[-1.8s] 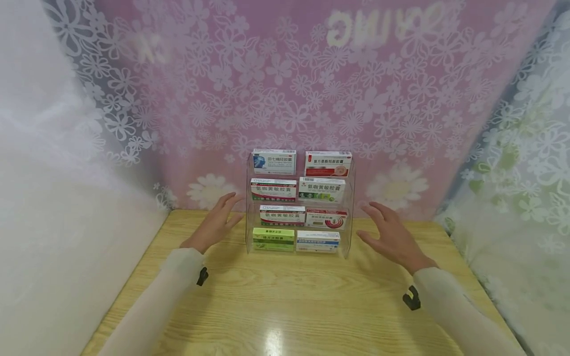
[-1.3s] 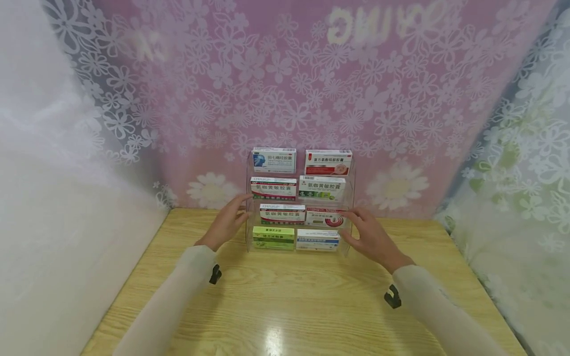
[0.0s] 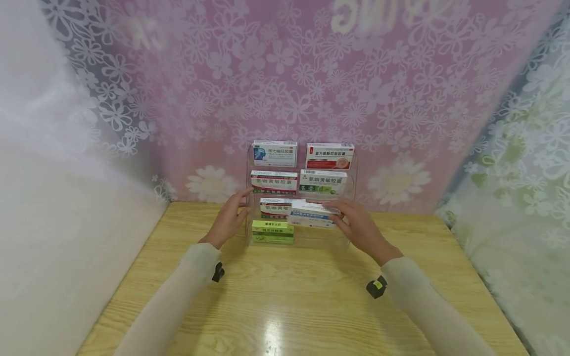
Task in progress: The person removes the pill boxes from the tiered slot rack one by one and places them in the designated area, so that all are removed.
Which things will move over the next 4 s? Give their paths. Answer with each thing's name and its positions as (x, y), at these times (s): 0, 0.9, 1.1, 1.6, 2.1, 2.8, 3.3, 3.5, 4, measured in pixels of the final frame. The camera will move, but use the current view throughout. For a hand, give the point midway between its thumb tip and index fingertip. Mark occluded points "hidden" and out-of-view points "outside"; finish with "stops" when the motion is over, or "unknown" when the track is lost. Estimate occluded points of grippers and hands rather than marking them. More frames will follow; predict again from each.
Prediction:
blue and white pill box with yellow stripe: (313, 215) (272, 266) (270, 270) stops
right hand: (330, 212) (289, 253) (287, 254) (286, 256) (292, 242) (300, 220) (293, 223) stops

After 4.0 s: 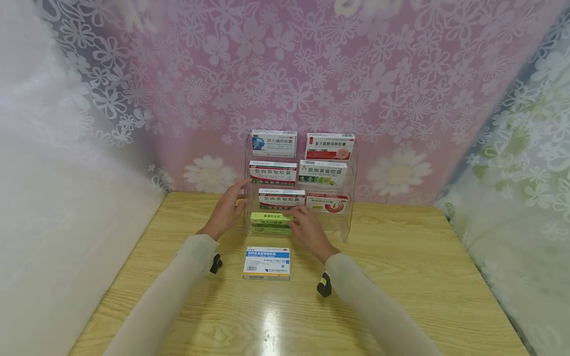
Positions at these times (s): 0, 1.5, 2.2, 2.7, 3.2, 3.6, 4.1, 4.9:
lime green pill box: (272, 222) (322, 262) (315, 264) stops
right hand: (291, 218) (342, 248) (334, 251) (333, 251) (335, 232) (328, 208) (305, 191) (297, 193)

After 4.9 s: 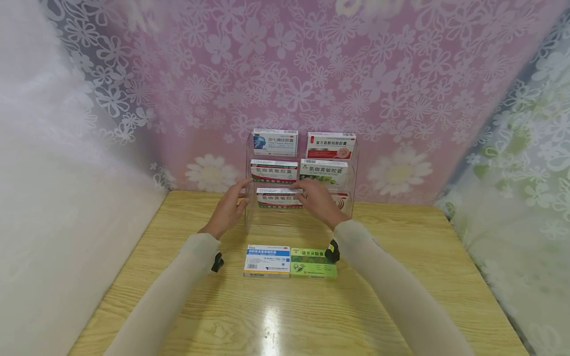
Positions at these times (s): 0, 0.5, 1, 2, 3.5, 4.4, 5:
white pill box with magenta and green bands: (280, 198) (282, 193) (284, 229) (267, 290) stops
right hand: (298, 192) (304, 187) (306, 222) (288, 277) (290, 261) (283, 261) (318, 209)

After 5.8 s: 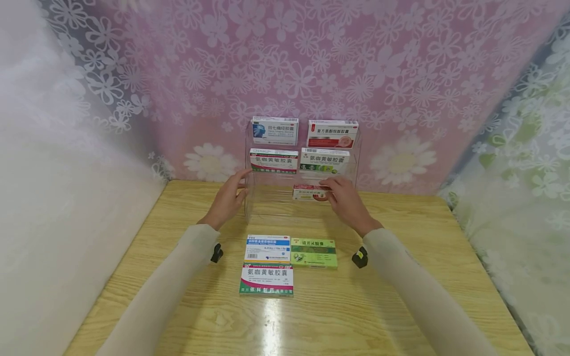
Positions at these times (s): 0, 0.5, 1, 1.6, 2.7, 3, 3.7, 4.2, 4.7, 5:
white pill box with red rings: (314, 193) (316, 180) (326, 216) (324, 271) (317, 281) stops
right hand: (328, 189) (335, 177) (346, 210) (342, 260) (334, 268) (334, 268) (346, 196) (344, 161) (341, 156) (344, 153)

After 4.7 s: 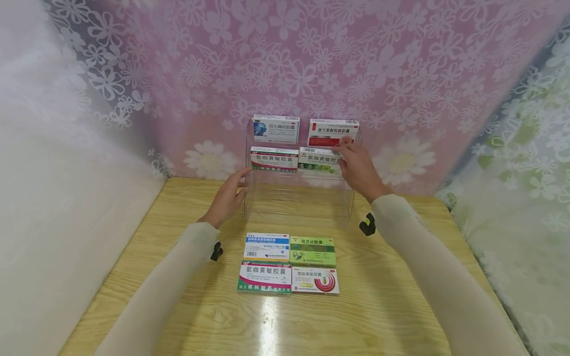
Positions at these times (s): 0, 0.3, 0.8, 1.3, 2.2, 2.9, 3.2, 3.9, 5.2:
white pill box with green leaf pattern: (322, 161) (322, 162) (335, 140) (357, 178) (363, 251) (360, 253) stops
right hand: (342, 156) (345, 153) (364, 140) (384, 171) (378, 237) (370, 242) (370, 238) (349, 187) (297, 157)

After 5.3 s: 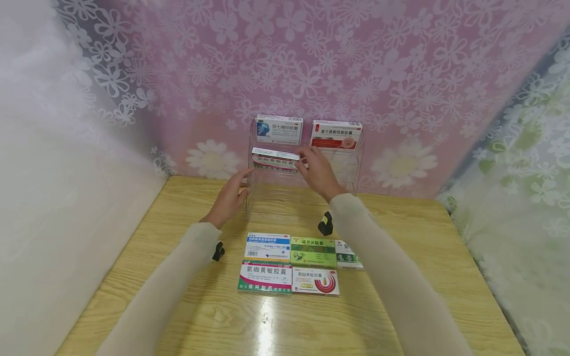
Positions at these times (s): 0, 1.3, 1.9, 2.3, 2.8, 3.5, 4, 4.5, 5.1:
white pill box with magenta and green bands: (275, 160) (350, 197) (371, 255) (371, 285) (367, 284) stops
right hand: (300, 158) (378, 188) (397, 243) (394, 269) (392, 270) (396, 219) (375, 151) (354, 131) (357, 127)

